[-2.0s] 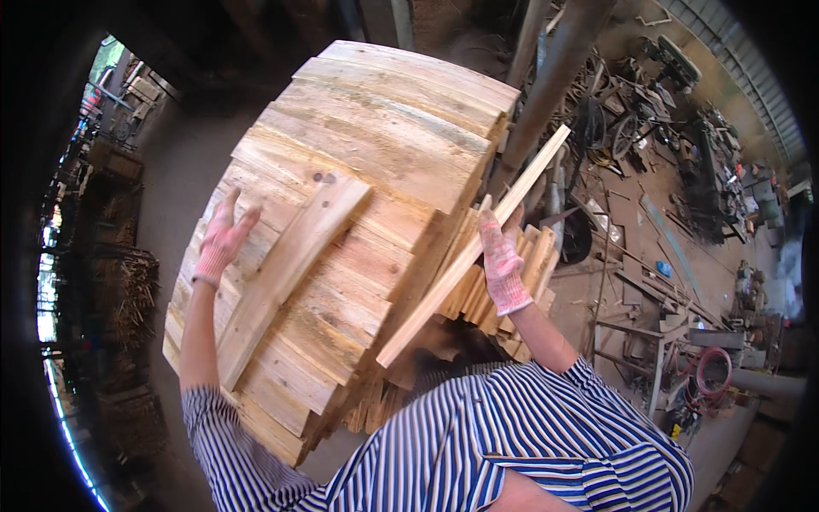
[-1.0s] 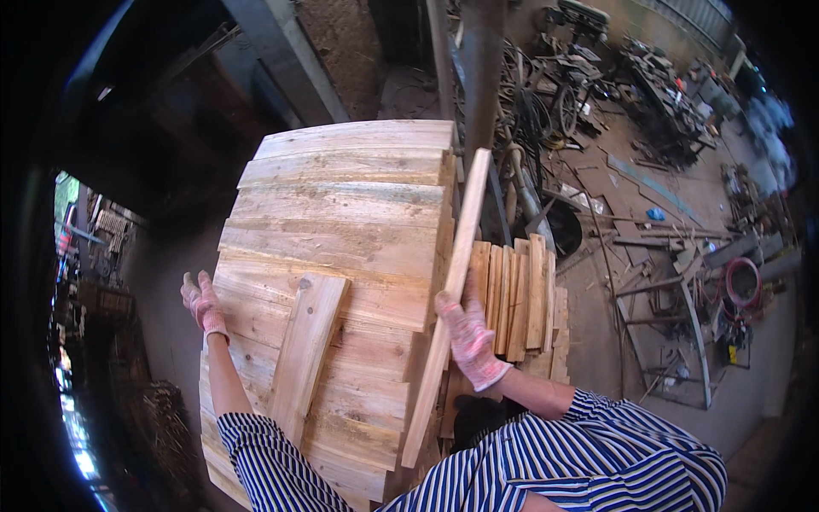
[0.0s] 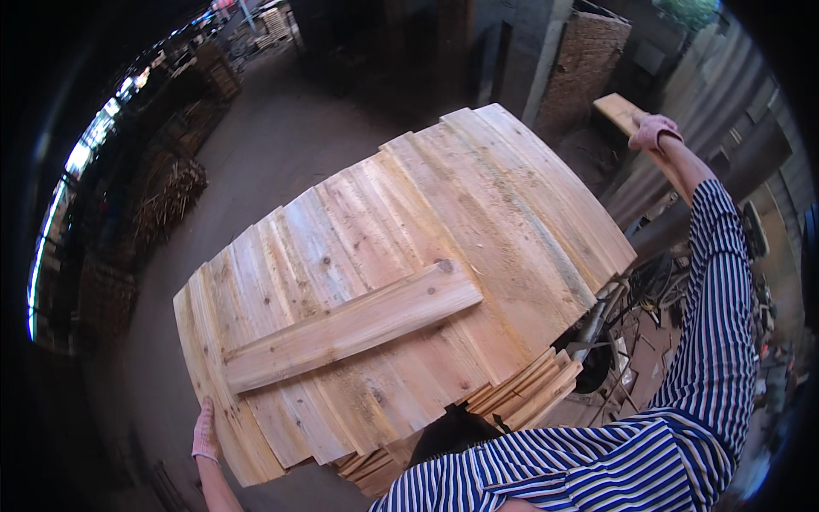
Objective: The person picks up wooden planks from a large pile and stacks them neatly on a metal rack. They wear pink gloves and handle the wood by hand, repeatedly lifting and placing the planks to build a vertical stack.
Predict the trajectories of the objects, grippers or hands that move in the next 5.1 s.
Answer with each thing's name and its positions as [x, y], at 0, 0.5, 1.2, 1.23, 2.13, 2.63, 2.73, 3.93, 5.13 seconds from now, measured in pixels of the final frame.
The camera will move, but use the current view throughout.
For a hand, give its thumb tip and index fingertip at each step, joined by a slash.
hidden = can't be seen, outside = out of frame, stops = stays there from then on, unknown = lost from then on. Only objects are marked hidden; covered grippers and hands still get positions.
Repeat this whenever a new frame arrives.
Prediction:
long pale wooden plank: [655, 145] [621, 144] [621, 180] [628, 189] [439, 443] [460, 432] [475, 425] [542, 374] hidden
left hand: [204, 400]/[212, 395] [210, 399]/[222, 399] [210, 389]/[225, 391] [210, 389]/[225, 391] [237, 229]/[231, 224] [193, 283]/[189, 276] [185, 330]/[193, 324] [247, 445]/[245, 433] [240, 434]/[242, 427]
right hand: [632, 152]/[632, 126] [609, 158]/[602, 128] [610, 141]/[603, 157] [621, 140]/[610, 162] [451, 425]/[491, 408] [471, 417]/[504, 401] [497, 407]/[509, 395] [556, 336]/[561, 336] [404, 385]/[431, 382]

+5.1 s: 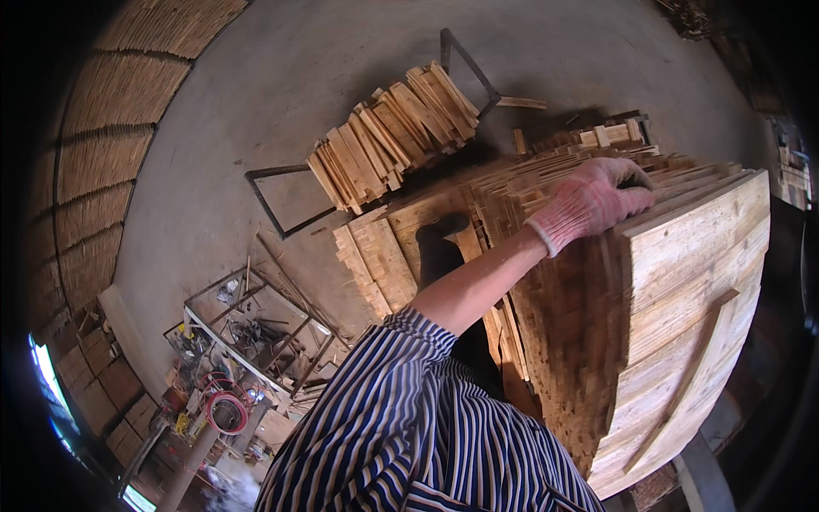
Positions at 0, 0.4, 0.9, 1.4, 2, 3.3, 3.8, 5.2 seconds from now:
long pale wooden plank: hidden [509, 362] [495, 317] [486, 310] [488, 305] [485, 295] [466, 292] [465, 241]
left hand: [652, 205]/[645, 194] [661, 186]/[651, 173] [373, 256]/[365, 260] [372, 250]/[365, 252] [394, 231]/[361, 236] [387, 232]/[379, 240] [382, 231]/[382, 235] [393, 220]/[371, 229]
right hand: [574, 357]/[553, 357] [521, 335]/[506, 341] [487, 291]/[485, 300] [468, 287]/[470, 288] [480, 287]/[480, 297] [473, 300]/[475, 290] [455, 314]/[473, 296] [505, 166]/[510, 163]

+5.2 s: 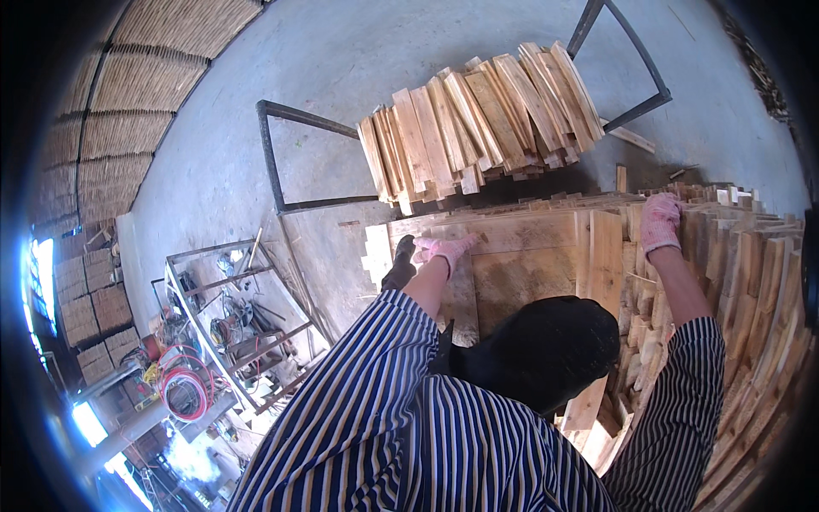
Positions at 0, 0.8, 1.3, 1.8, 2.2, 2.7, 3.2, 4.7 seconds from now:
long pale wooden plank: [601, 301] [601, 301] [601, 301] [601, 301] [601, 301] [601, 301] [601, 301] [517, 255]
left hand: [470, 235]/[428, 238] [359, 167]/[333, 140] [329, 148]/[314, 120] [468, 201]/[499, 157] [471, 211]/[506, 171] [487, 240]/[522, 198] [499, 254]/[536, 216] [467, 231]/[483, 209]
right hand: [668, 201]/[677, 200] [641, 200]/[645, 181] [520, 302]/[528, 295] [491, 299]/[497, 297] [437, 328]/[438, 333] [416, 289]/[415, 308] [567, 301]/[597, 295] [499, 243]/[537, 273]

